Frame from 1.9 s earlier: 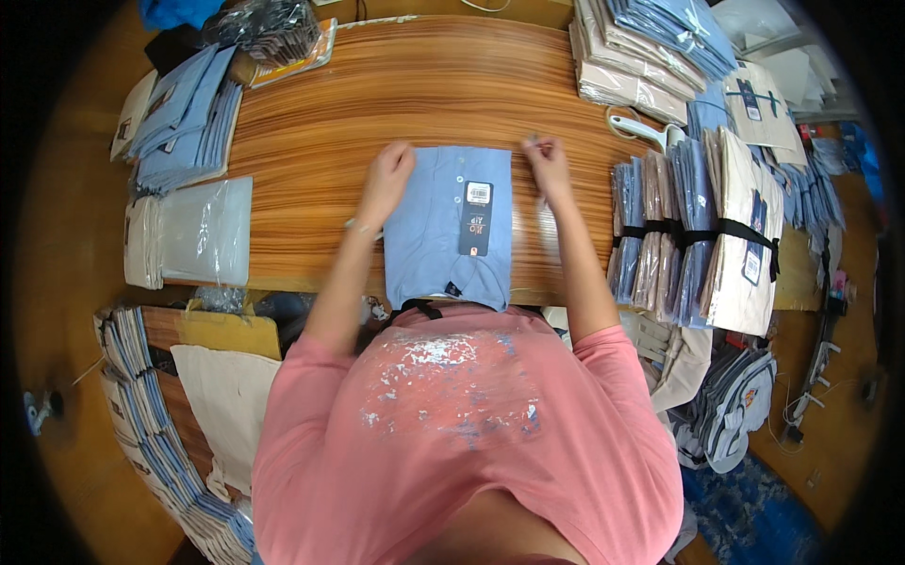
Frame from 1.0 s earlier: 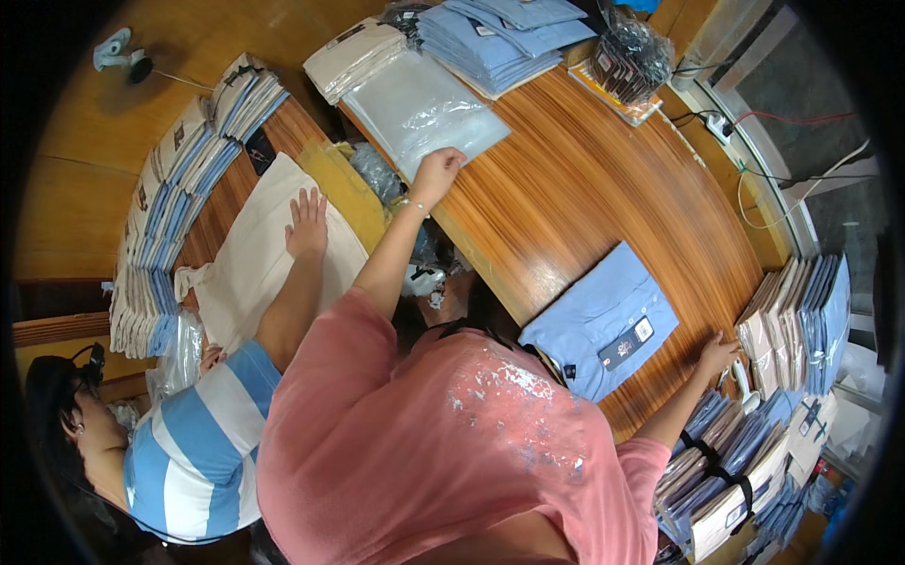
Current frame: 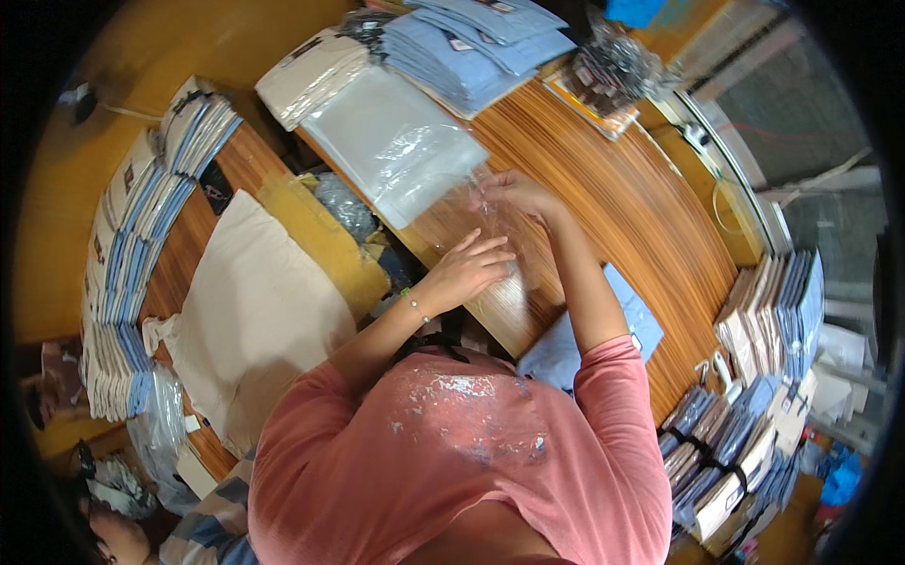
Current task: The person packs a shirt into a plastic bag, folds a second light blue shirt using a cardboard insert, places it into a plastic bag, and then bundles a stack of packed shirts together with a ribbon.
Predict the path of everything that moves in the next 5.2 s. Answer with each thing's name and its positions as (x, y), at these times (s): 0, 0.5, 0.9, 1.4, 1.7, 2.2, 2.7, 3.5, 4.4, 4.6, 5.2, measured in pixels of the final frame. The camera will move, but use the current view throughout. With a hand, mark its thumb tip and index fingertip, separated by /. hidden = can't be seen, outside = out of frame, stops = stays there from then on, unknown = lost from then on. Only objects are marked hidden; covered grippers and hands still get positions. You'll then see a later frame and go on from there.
folded light blue shirt: (601, 336) (601, 336) (601, 336) (601, 336) (601, 336) (601, 336) (596, 340) (633, 291) (635, 315) (675, 293) (660, 319)
clear plastic bag: (460, 226) (689, 247) (702, 291) (674, 261) (673, 255) (676, 258) (664, 293) (649, 314) (651, 335) (689, 314) (666, 348)
left hand: (495, 283)/(502, 273) (627, 286)/(630, 292) (625, 280)/(623, 275) (609, 255)/(604, 253) (602, 253)/(597, 249) (598, 264)/(599, 251) (569, 303)/(571, 290) (552, 309)/(543, 315) (570, 352)/(618, 323) (628, 317)/(629, 283) (621, 356)/(617, 345)
right hand: (477, 189)/(468, 197) (685, 300)/(685, 293) (669, 332)/(667, 320) (653, 315)/(650, 308) (646, 309)/(644, 307) (650, 319)/(648, 319) (619, 364)/(619, 365) (612, 369)/(612, 372) (614, 352)/(612, 337) (679, 361)/(684, 325) (633, 361)/(640, 353)

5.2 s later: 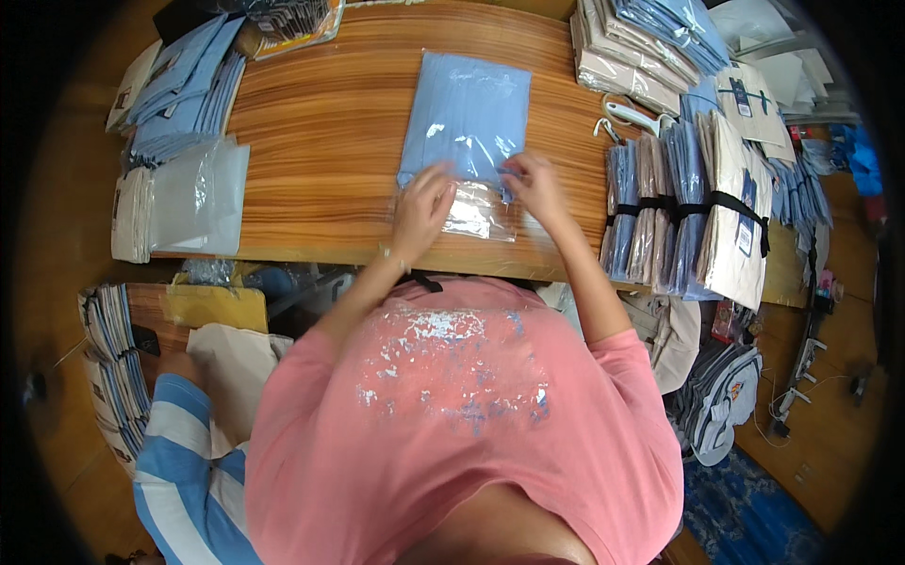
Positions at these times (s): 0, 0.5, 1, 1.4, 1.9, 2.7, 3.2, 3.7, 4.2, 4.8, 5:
clear plastic bag: (465, 138) (467, 134) (460, 120) (458, 118) (459, 118) (458, 123) stops
left hand: (454, 185)/(454, 179) (447, 224)/(459, 208) (459, 197)/(469, 177) (458, 192)/(464, 170) (459, 196)/(473, 179) (453, 215)/(453, 184) (473, 178)/(494, 165) unknown
right hand: (505, 179)/(508, 166) (470, 186)/(462, 169) (479, 164)/(449, 137) (475, 162)/(450, 137) (474, 161)/(449, 133) (469, 172)/(457, 143) (424, 216)/(421, 208) (424, 252)/(421, 245) (399, 241)/(396, 234) (495, 234)/(491, 225) (493, 236)/(489, 224)

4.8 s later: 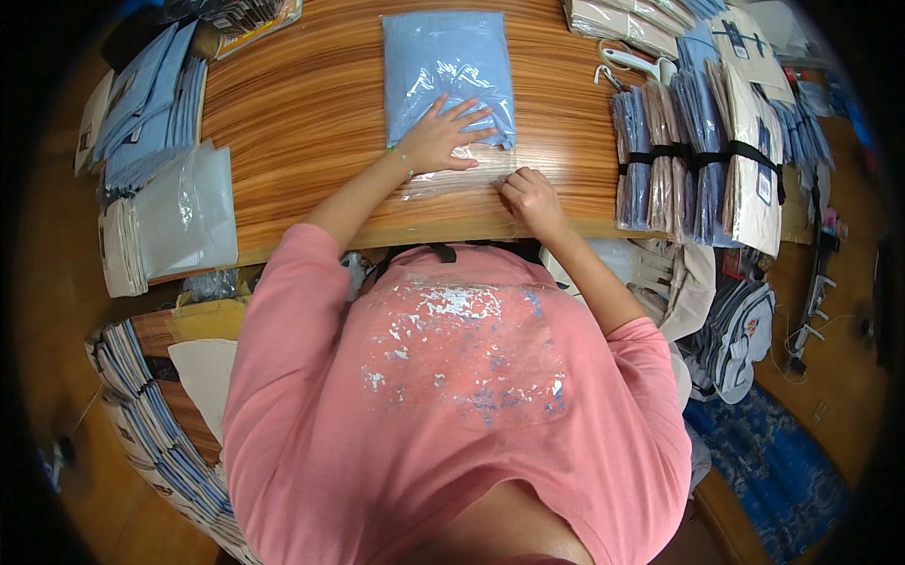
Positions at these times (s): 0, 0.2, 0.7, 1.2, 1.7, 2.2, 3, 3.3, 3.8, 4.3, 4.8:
folded light blue shirt: (448, 79) (447, 78) (447, 78) (449, 78) (448, 79) (448, 73) (449, 69) (448, 71) (446, 72) (450, 74) (465, 37)
clear plastic bag: (450, 89) (449, 88) (448, 88) (451, 96) (449, 96) (448, 76) (449, 72) (448, 74) (446, 75) (450, 77) (465, 37)
left hand: (476, 165)/(497, 131) (475, 164)/(495, 130) (478, 162)/(495, 129) (423, 167)/(433, 156) (393, 170)/(396, 158) (382, 112)/(386, 119) (386, 90)/(385, 95) (396, 93)/(390, 95) (393, 102)/(393, 84) (404, 140)/(387, 107) outside
right hand: (507, 196)/(502, 187) (506, 198)/(500, 187) (513, 217)/(508, 208) (526, 153)/(517, 143) (520, 163)/(516, 153) (522, 94)/(520, 103) (515, 88)/(515, 91) (512, 92)/(516, 93) (504, 101)/(505, 81) (510, 134)/(517, 106) outside

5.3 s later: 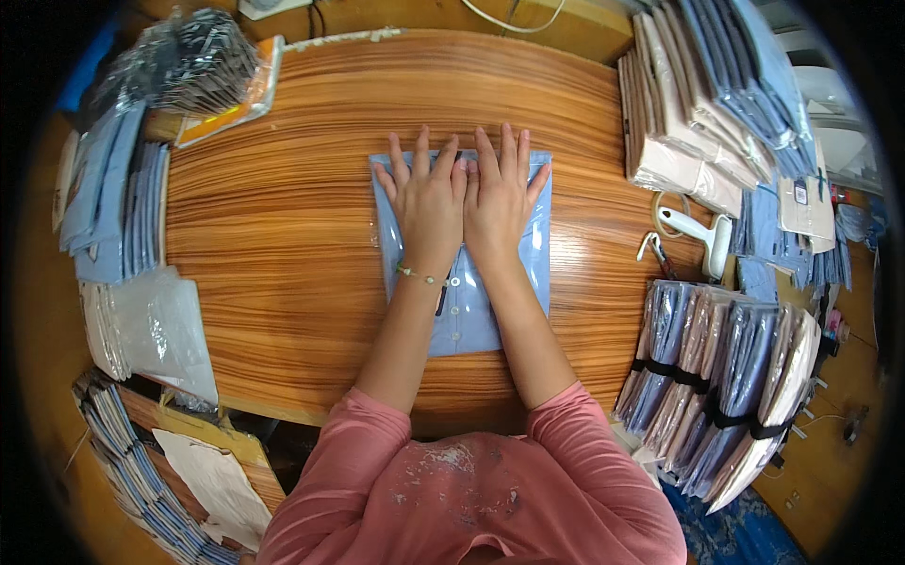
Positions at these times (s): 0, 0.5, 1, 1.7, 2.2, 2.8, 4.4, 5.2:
folded light blue shirt: (461, 247) (464, 241) (463, 251) (459, 340) (464, 366) (474, 346) (515, 347) (515, 347)
clear plastic bag: (461, 247) (464, 241) (463, 251) (459, 340) (464, 366) (474, 346) (515, 347) (515, 347)
tied shirt bundle, cream top: (756, 410) (756, 410) (756, 410) (756, 410) (756, 410) (756, 410) (773, 423) (773, 492)
left hand: (461, 162)/(455, 139) (465, 168)/(461, 143) (464, 169)/(461, 148) (452, 311)/(432, 262) (463, 347)/(442, 290) (494, 394)/(515, 364) (753, 503)/(784, 435) (725, 562)/(762, 545)
right hand: (468, 163)/(481, 132) (468, 166)/(479, 141) (465, 168)/(475, 144) (463, 295)/(486, 248) (461, 334)/(491, 283) (520, 440)/(545, 402) unknown

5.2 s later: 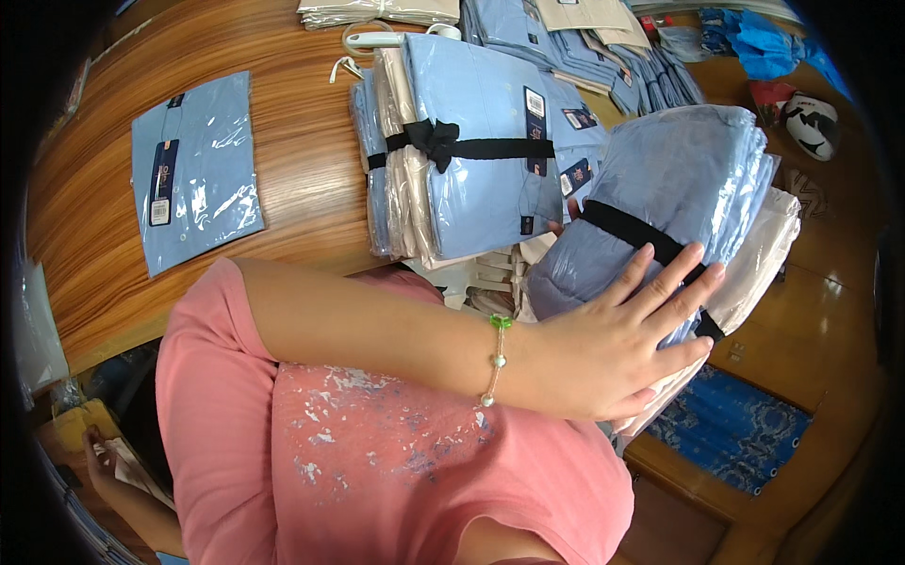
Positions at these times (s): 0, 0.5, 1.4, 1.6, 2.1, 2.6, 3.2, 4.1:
tied shirt bundle, cream top: (665, 254) (677, 261) (508, 121) (552, 129) (562, 150) (668, 246) (632, 207) (516, 101)
tied shirt bundle, blue top: (474, 148) (474, 148) (474, 148) (474, 148) (479, 153) (582, 185) (527, 144) (413, 126)
left hand: (647, 393)/(703, 339) (637, 402)/(705, 367) (516, 253)/(486, 128) (519, 262)/(467, 111) (474, 154)/(405, 113) (625, 266)/(546, 160) (574, 231)/(465, 131) (448, 102)/(387, 87)

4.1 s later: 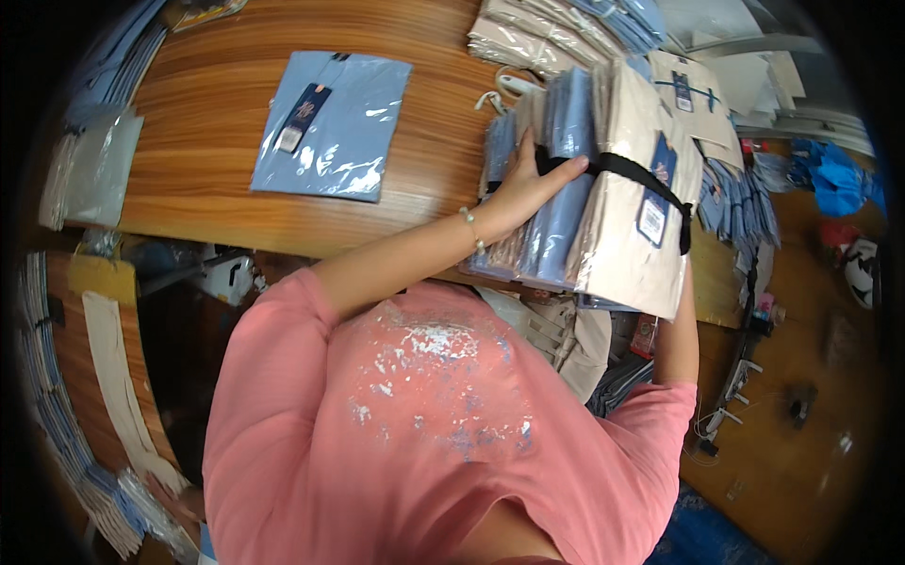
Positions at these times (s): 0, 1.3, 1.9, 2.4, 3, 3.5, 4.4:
folded light blue shirt: (332, 124) (308, 147) (316, 154) stops
clear plastic bag: (332, 124) (308, 147) (316, 154) stops
left hand: (575, 164)/(525, 134) (341, 132)/(330, 98) (332, 138)/(324, 102) (317, 125)/(310, 97) (112, 236)/(114, 243) (125, 244)/(127, 253) (138, 231)/(144, 237)
right hand: (683, 171)/(648, 170) (341, 134)/(355, 101) (342, 144)/(356, 111) (343, 144)/(354, 109) (341, 144)/(353, 112) (346, 158)/(358, 123) (350, 143)/(365, 112)

